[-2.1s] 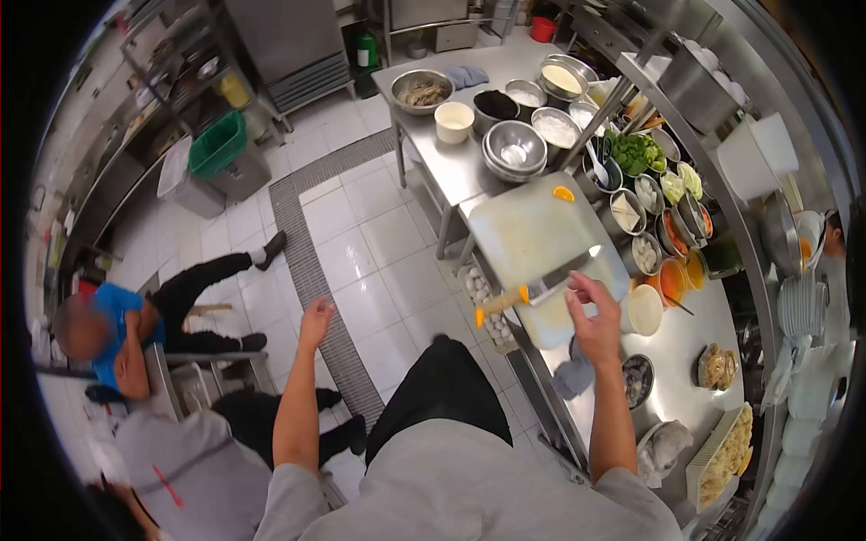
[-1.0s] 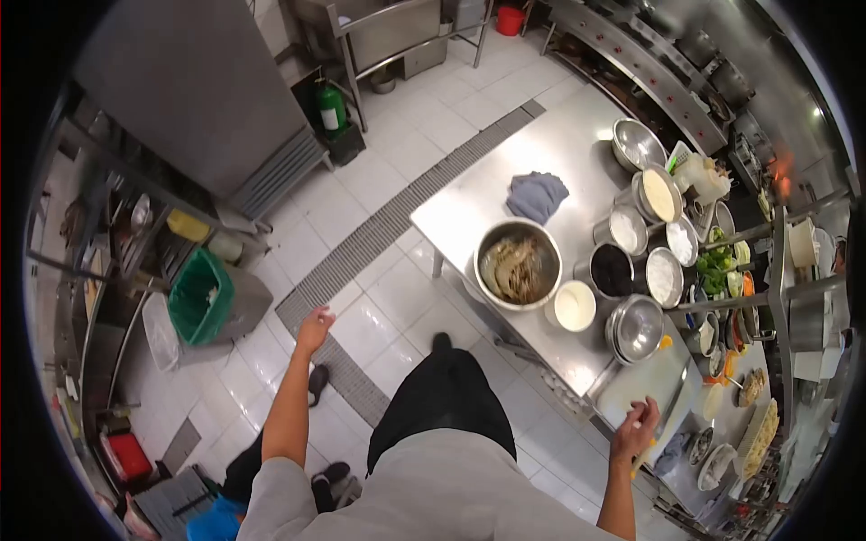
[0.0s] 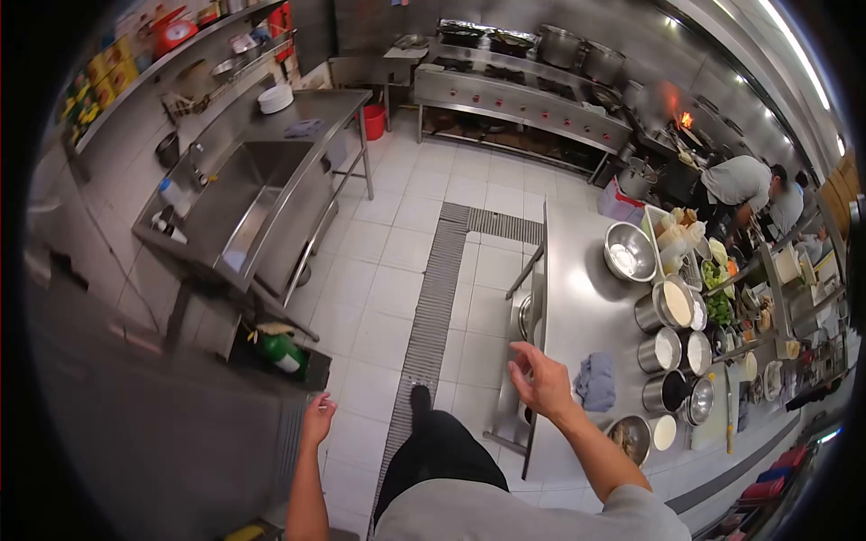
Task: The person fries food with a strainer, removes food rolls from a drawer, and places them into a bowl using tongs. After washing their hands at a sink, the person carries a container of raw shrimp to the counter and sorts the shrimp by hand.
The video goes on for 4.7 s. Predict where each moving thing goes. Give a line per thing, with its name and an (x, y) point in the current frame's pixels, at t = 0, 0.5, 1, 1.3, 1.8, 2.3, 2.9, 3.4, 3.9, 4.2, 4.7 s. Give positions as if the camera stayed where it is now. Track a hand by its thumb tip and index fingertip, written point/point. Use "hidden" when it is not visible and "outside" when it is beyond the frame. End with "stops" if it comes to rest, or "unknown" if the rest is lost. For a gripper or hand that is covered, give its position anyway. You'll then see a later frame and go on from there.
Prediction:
metal-handled mesh skimmer: hidden hidden hidden (509, 40) (509, 40) (509, 40) (514, 37) (520, 37) (524, 29) (523, 30) (523, 38)
left hand: (332, 403)/(326, 393) (327, 407)/(327, 410) (342, 222)/(338, 223) (379, 142)/(377, 141) (376, 182)/(373, 186) (391, 85)/(389, 86) (425, 103)/(423, 106) (473, 40)/(477, 48) (501, 34)/(500, 36) stops
right hand: (513, 364)/(515, 343) (425, 236)/(426, 225) (472, 204)/(479, 205) (482, 143)/(487, 146) (466, 53)/(466, 55) (488, 33)/(488, 40) (517, 27)/(515, 25) (527, 33)/(525, 33) (531, 28)/(528, 29) (531, 29)/(527, 30) (531, 35)/(529, 40)

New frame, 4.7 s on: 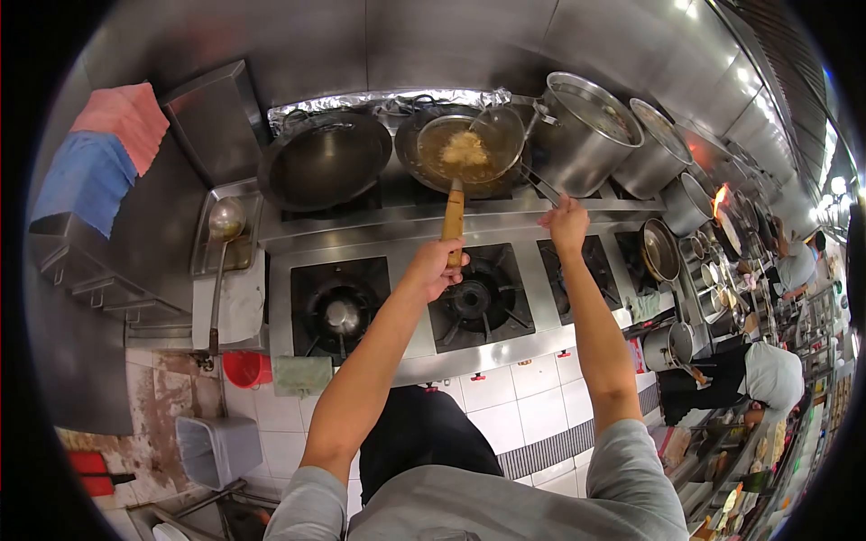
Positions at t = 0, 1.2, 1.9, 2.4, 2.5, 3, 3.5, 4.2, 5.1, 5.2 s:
metal-handled mesh skimmer: (498, 135) (460, 135) (488, 123) (471, 118) (471, 124) (455, 139) (456, 143) (449, 140) stops
left hand: (462, 233)/(462, 241) (462, 232)/(461, 239) (459, 230)/(459, 238) (461, 228)/(460, 237) (452, 227)/(452, 235) (449, 230)/(450, 238) (423, 216)/(444, 248) (155, 366)/(159, 359) (120, 322)/(123, 321) (137, 320)/(140, 321)
right hand: (561, 192)/(553, 207) (521, 163)/(526, 172) (586, 159)/(579, 173) (544, 187)/(541, 194) (551, 193)/(546, 200) (517, 220)/(504, 219) (499, 237)/(490, 233) (385, 398)/(387, 393) (243, 418)/(244, 412) (242, 421)/(242, 417)

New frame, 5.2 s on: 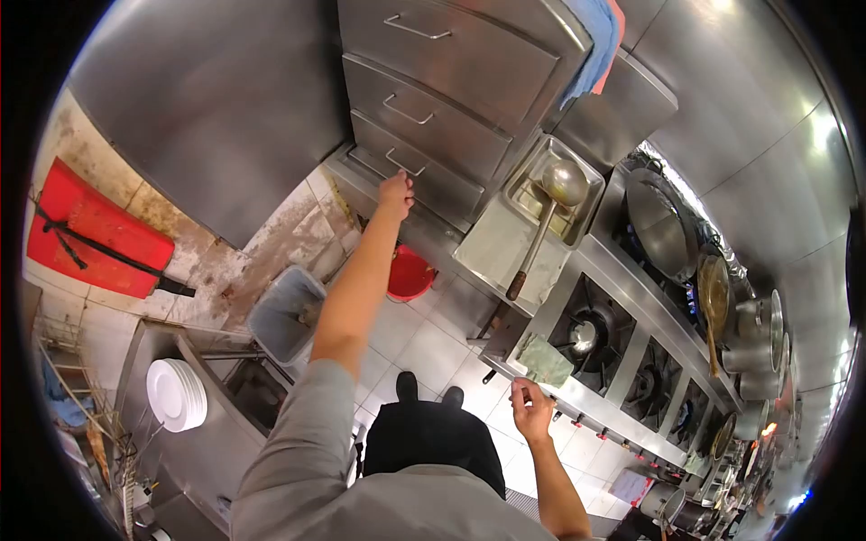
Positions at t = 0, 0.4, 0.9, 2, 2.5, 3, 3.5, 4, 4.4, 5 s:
steel drawer with wire handle: (410, 165) (394, 181) (336, 243) stops
small steel bowl: hidden hidden (439, 190) (428, 201) (442, 232) (456, 323) (293, 484) (260, 479) stops
yellow food roll: hidden hidden (440, 190) (431, 202) (444, 232) (455, 321) (291, 484) (247, 495) stops
brownish food roll: hidden hidden (427, 190) (417, 205) (431, 237) (446, 332) (298, 495) (256, 504) stops
left hand: (404, 167)/(409, 172) (388, 181)/(396, 183) (331, 254)/(338, 253) (327, 259)/(336, 259) (419, 301)/(423, 294) (443, 355)/(440, 352) (313, 510)/(313, 512) outside (251, 525)/(241, 523) (242, 518)/(235, 511)
right hand: (515, 385)/(517, 380) (506, 395)/(508, 391) (486, 353)/(487, 350) (451, 216)/(453, 225) (470, 249)/(472, 253) (485, 332)/(487, 335) (307, 474)/(309, 466) (305, 462)/(295, 445) (286, 481)/(266, 469) (183, 504)/(162, 496)

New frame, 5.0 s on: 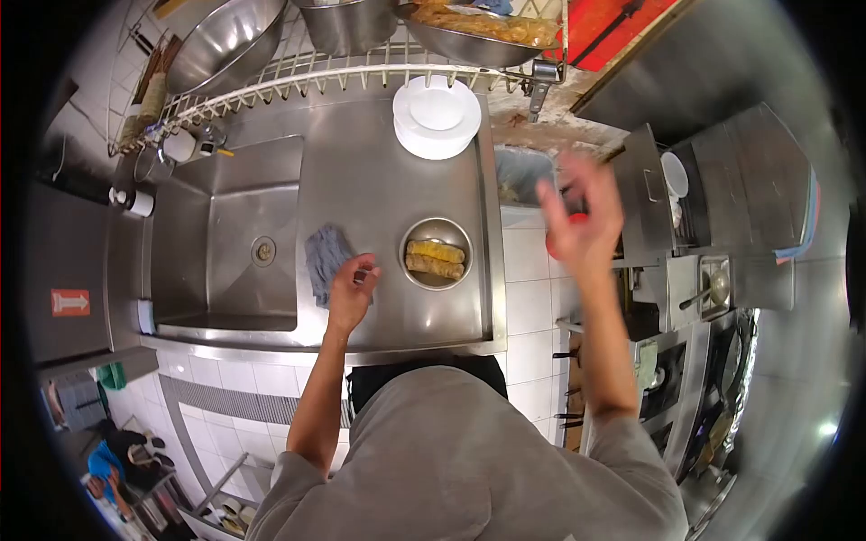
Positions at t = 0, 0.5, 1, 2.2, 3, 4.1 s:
metal tongs: hidden (539, 69) (653, 136) (475, 252) (477, 244) (473, 261)
left hand: (376, 268)/(372, 255) (371, 262)/(372, 247) (438, 257)/(449, 241) (391, 260)/(386, 254) (409, 267)/(406, 258) (431, 230)/(429, 234)
right hand: (546, 186)/(564, 155) (528, 73)/(556, 43) (722, 163)/(728, 161) (491, 267)/(503, 251) (491, 245)/(502, 238) (486, 275)/(492, 258)

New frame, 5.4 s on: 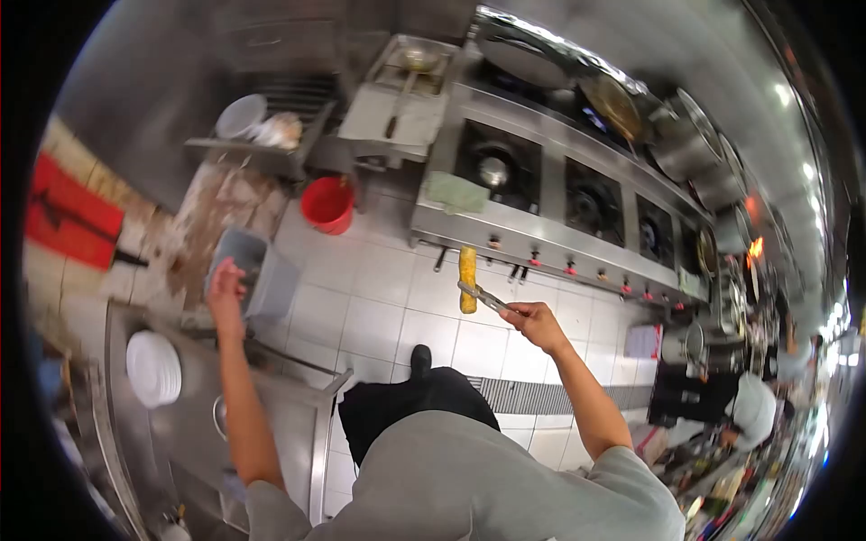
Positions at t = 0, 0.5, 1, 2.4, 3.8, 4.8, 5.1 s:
metal-handled mesh skimmer: (613, 100) (613, 100) (613, 100) (625, 102) (640, 88) (632, 106) (633, 104)
steel drawer with wire handle: (241, 154) (241, 154) (260, 126) (288, 96) stops
yellow food roll: (468, 280) (555, 268) (571, 281) (652, 314) (645, 120) hidden hidden
metal tongs: (487, 299) (561, 286) (570, 294) (653, 323) hidden (701, 240) (687, 231)
left hand: (233, 266)/(232, 256) (225, 168)/(233, 170) (251, 135)/(258, 134) (644, 157)/(638, 162) (646, 115)/(646, 127) (633, 142)/(633, 153) (631, 148)/(630, 161)
right hand: (505, 308)/(505, 310) (565, 296)/(560, 303) (573, 303)/(567, 309) (653, 329)/(648, 332) (649, 125)/(652, 128) (705, 250)/(704, 255) (690, 239)/(688, 244)

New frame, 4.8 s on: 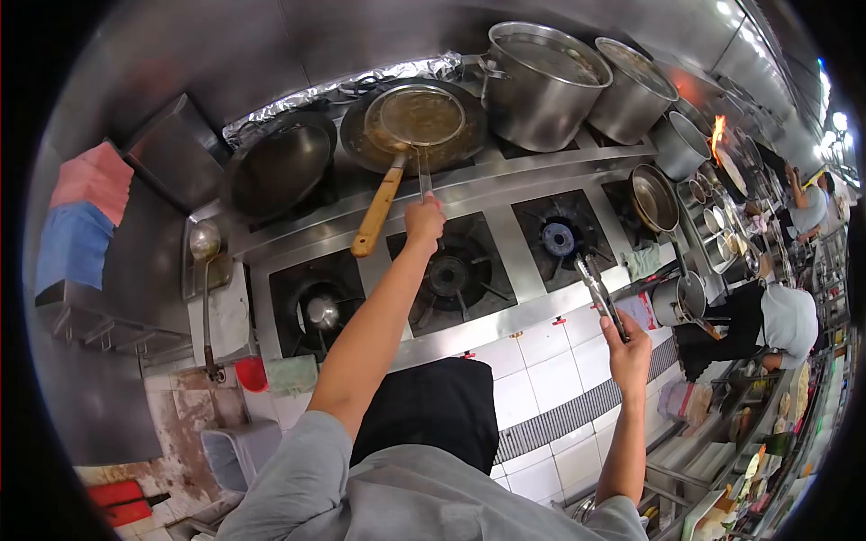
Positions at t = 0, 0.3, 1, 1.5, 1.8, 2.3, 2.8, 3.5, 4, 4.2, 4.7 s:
metal-handled mesh skimmer: (421, 116) (417, 114) (382, 142) (382, 142) (382, 142) hidden hidden hidden hidden hidden hidden
metal tongs: (599, 293) (572, 284) (329, 331) (218, 501) outside outside outside outside outside outside hidden
left hand: (430, 186)/(439, 202) (431, 199)/(443, 216) (335, 445)/(347, 440) outside outside outside outside unknown
right hand: (607, 316)/(614, 310) (576, 305)/(583, 300) (345, 360)/(351, 341) (231, 509)/(229, 497) outside outside outside outside outside outside unknown

